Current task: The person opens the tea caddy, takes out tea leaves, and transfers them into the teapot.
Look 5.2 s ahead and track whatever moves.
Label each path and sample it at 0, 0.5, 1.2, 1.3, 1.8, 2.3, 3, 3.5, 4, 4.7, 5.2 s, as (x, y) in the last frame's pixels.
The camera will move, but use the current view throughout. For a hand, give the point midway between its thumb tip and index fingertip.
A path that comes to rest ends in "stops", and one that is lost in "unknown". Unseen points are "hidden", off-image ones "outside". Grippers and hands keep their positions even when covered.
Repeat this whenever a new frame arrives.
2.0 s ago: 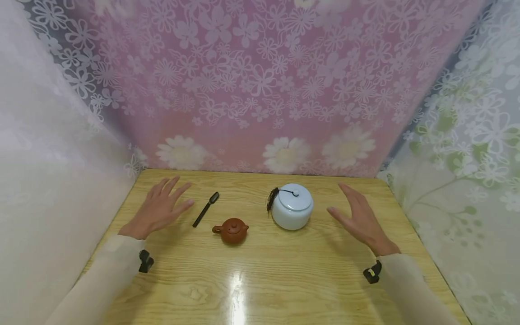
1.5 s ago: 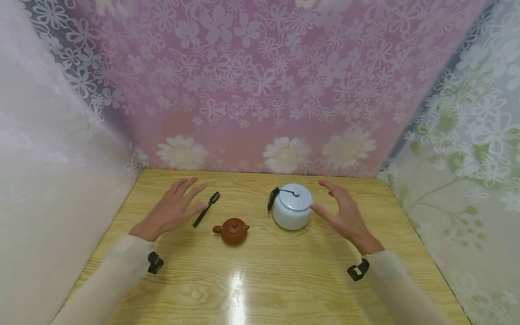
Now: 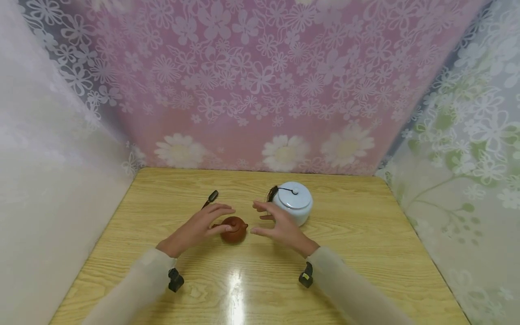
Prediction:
small brown clay teapot lid: (233, 224) (233, 224) (233, 223) (233, 223) (233, 223) (221, 228) (209, 247) (210, 253) stops
left hand: (239, 220) (239, 224) (241, 223) (241, 223) (239, 221) (227, 226) (216, 243) (217, 250) (218, 241) (249, 204) (267, 187)
right hand: (257, 215) (251, 224) (244, 226) (243, 227) (243, 227) (243, 227) (243, 226) (243, 226) (246, 219) (277, 189) (302, 177)

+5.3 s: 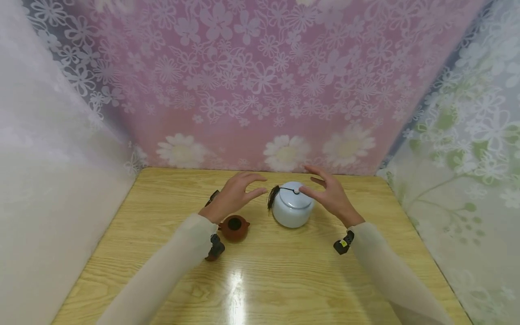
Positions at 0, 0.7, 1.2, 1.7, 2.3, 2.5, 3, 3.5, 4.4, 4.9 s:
left hand: (272, 186) (292, 181) (300, 183) (306, 188) stops
right hand: (308, 177) (311, 190) (307, 194) stops

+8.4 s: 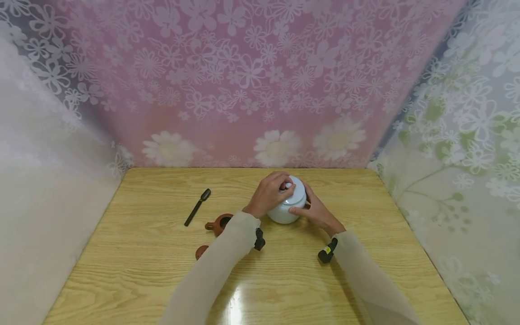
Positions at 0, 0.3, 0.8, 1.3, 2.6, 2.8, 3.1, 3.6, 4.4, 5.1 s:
white ceramic tea caddy lid with tassel: (289, 190) (290, 189) (289, 189) (287, 186) (281, 232) (282, 237) (282, 242) stops
left hand: (298, 185) (298, 185) (298, 184) (295, 181) (290, 230) (292, 236) (292, 240) (291, 243) (283, 226) (238, 192)

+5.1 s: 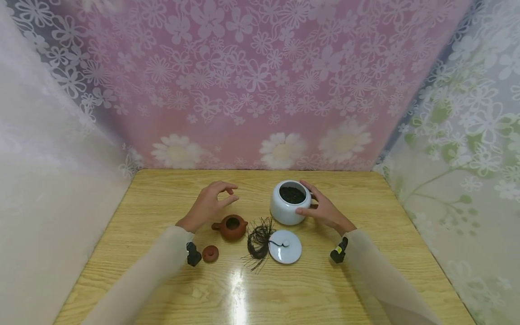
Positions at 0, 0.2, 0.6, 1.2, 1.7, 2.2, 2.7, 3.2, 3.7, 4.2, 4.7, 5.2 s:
dark wooden tea spoon: (206, 205) (206, 205) (206, 205) (204, 207) (204, 206) (202, 208) (200, 207) (199, 206) (199, 198) (215, 180) (244, 170) (271, 175)
left hand: (244, 193) (231, 192) (214, 198) (209, 212) (204, 210) (198, 212) (196, 211) (197, 205) (198, 197) (210, 179) (237, 168) (264, 171)

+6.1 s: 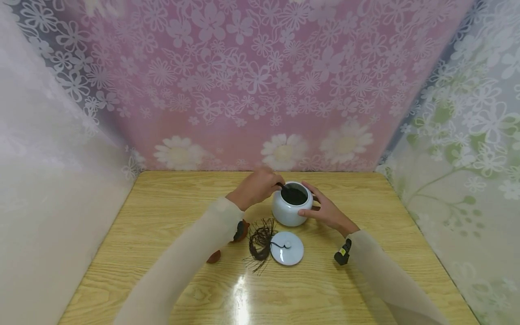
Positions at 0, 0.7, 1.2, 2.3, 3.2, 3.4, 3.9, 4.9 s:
dark wooden tea spoon: (286, 187) (290, 193) (281, 189) (266, 182) (226, 183) (220, 187) (212, 201) (215, 216)
scoop of dark tea leaves: hidden hidden (293, 193) (283, 182) (245, 182) (238, 187) (231, 202) (232, 223)
left hand: (288, 188) (293, 192) (282, 187) (259, 179) (218, 181) (211, 185) (205, 197) (210, 211)

